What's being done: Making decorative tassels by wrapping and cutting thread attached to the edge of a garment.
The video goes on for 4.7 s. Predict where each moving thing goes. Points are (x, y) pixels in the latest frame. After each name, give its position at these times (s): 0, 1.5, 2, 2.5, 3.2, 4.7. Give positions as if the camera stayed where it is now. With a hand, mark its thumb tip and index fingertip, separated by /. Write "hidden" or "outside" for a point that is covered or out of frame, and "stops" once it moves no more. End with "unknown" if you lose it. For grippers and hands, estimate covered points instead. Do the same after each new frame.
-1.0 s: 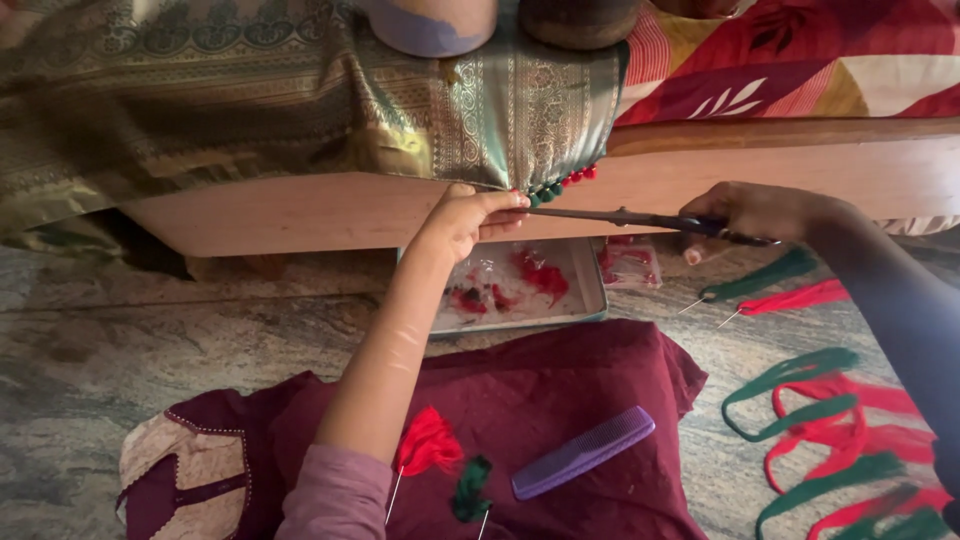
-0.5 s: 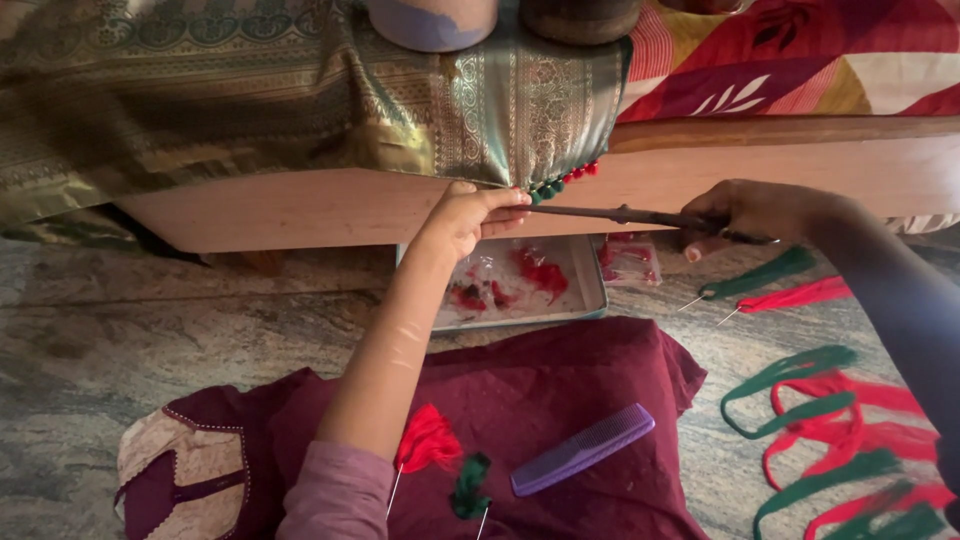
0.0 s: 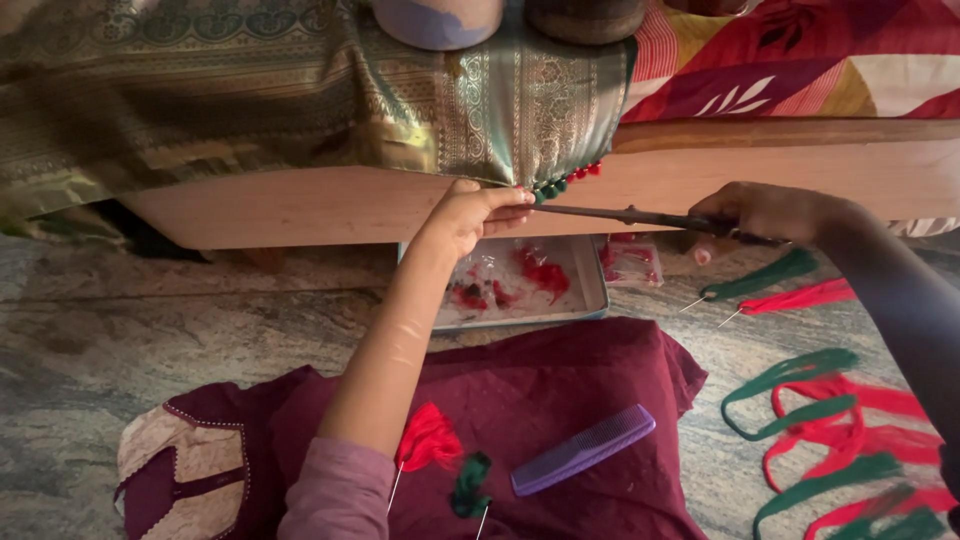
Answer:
black-handled metal scissors: (654, 219) (642, 305) (543, 503) (568, 503) (608, 502) (608, 502)
left hand: (525, 193)/(526, 195) (507, 191)/(509, 191) (481, 185)/(493, 186) (464, 168)/(536, 190) (528, 205)/(532, 206) (528, 193)/(538, 201)
right hand: (685, 264)/(695, 240) (676, 346)/(690, 323) (596, 530)/(609, 499) (603, 534)/(613, 531) (558, 205)/(562, 192) (595, 186)/(591, 185)

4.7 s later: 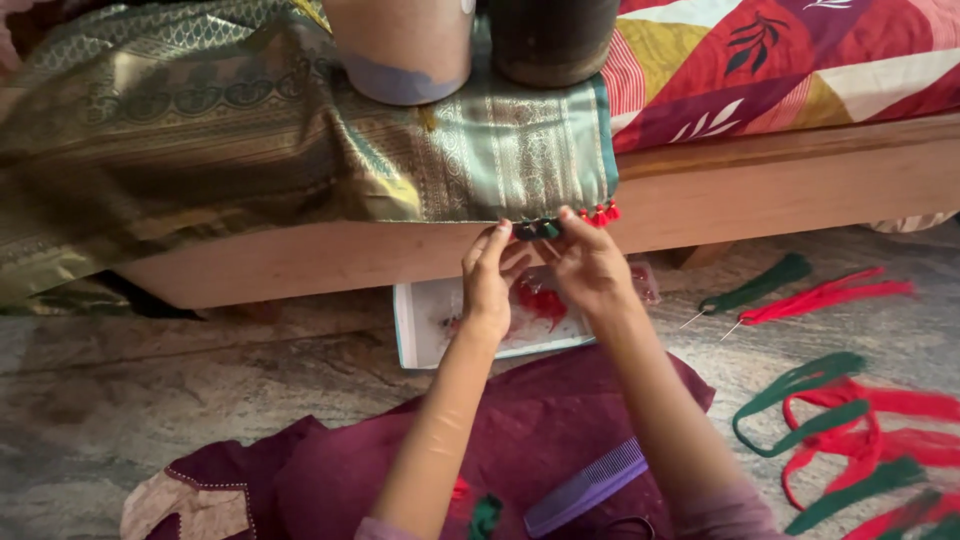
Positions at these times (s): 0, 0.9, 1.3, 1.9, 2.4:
left hand: (503, 226)/(514, 232) (555, 237)/(552, 235) (545, 229)/(551, 234) (553, 238)/(560, 236) (343, 389)/(358, 359)
right hand: (567, 214)/(564, 213) (614, 236)/(594, 233) (612, 207)/(613, 204) (615, 214)/(624, 203) (558, 499)/(556, 496)

